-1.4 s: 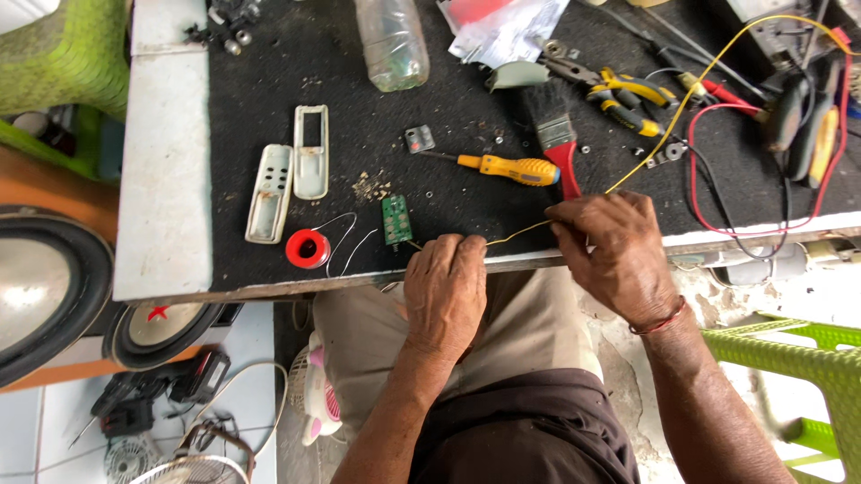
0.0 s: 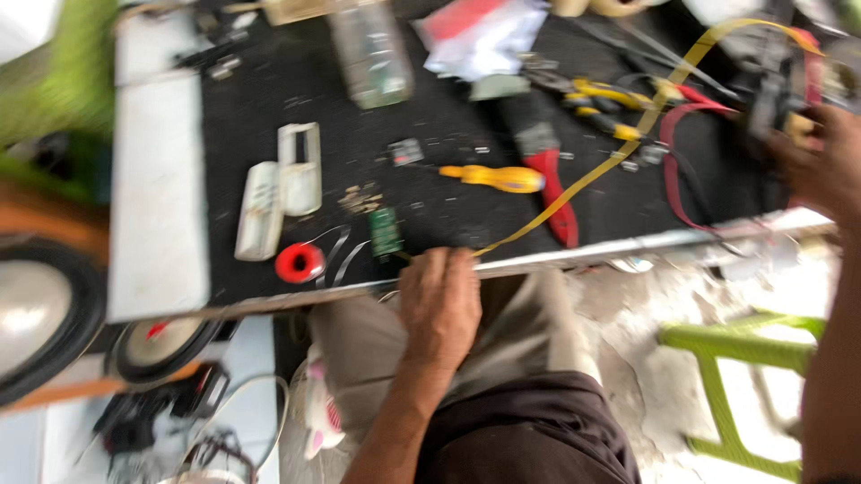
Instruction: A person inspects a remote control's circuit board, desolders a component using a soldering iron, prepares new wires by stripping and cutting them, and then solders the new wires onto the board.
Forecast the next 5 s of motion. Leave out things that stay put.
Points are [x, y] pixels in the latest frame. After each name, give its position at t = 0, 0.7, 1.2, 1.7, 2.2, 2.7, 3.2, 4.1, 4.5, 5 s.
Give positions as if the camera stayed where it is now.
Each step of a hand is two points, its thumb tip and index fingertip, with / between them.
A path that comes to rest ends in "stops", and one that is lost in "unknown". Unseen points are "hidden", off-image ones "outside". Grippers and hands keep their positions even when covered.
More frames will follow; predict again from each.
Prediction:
yellow and black cutting pliers: [802, 125] [710, 218] [601, 330] [510, 352] [496, 319] [487, 313] [485, 308] stops
long yellow wire: [642, 132] [641, 146] [638, 146] [626, 152] [625, 150] [622, 150] [619, 150] [626, 151] [640, 141] [653, 138]
left hand: [472, 262]/[469, 260] [470, 263]/[468, 255] [459, 262]/[456, 245] [458, 265]/[456, 262] stops

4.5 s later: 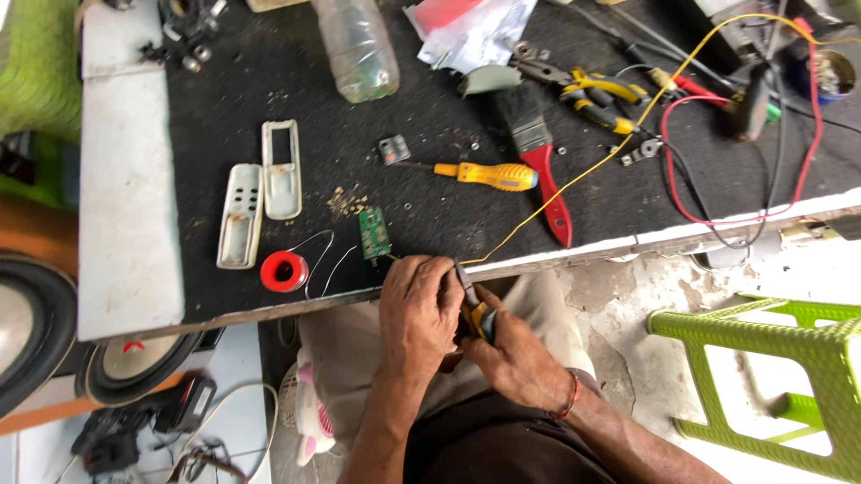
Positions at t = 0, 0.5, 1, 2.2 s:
long yellow wire: [632, 132] [644, 128] [650, 124] [622, 124]
right hand: [463, 341]/[454, 309] [461, 329]/[458, 318] [460, 342]/[451, 322] [450, 324]/[471, 342]

